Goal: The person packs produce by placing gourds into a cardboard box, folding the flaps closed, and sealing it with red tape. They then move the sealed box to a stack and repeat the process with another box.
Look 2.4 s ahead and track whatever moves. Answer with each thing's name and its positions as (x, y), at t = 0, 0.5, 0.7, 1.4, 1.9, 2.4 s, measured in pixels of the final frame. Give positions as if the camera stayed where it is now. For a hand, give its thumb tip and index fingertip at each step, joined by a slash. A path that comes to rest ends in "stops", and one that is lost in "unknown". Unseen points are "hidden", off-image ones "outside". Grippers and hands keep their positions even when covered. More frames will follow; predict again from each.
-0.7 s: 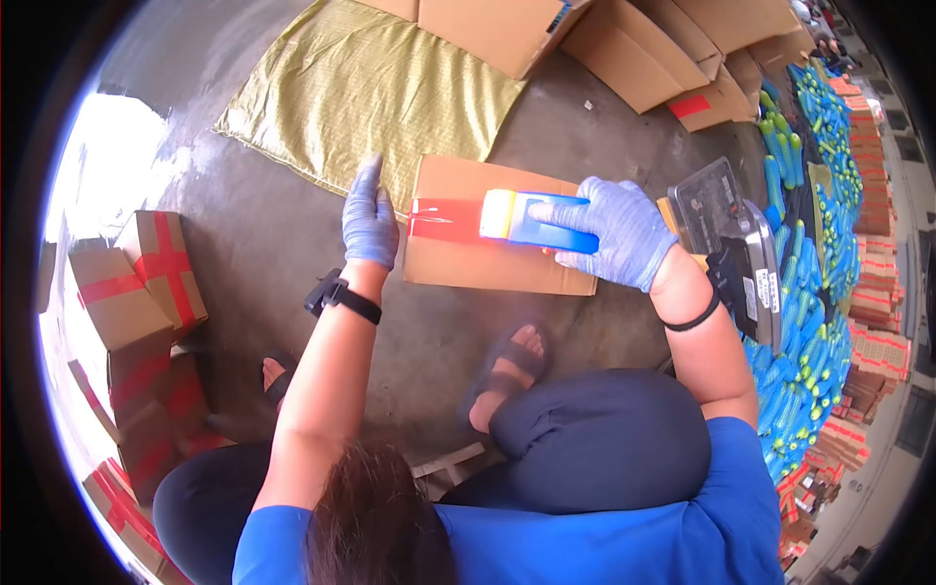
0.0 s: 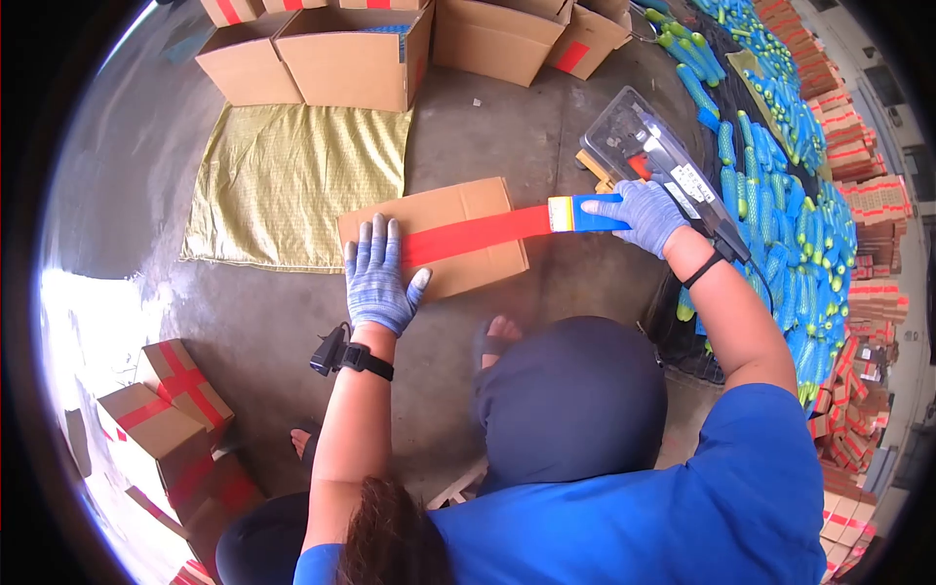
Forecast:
blue tape dispenser with red tape: (588, 214) (600, 213) (612, 223) (548, 202) (558, 234) (567, 262)
right hand: (614, 225)/(587, 207) (632, 213)/(605, 210) (639, 222)/(613, 218) (545, 208)/(528, 204) (506, 201)/(495, 187) (579, 271)/(566, 242)

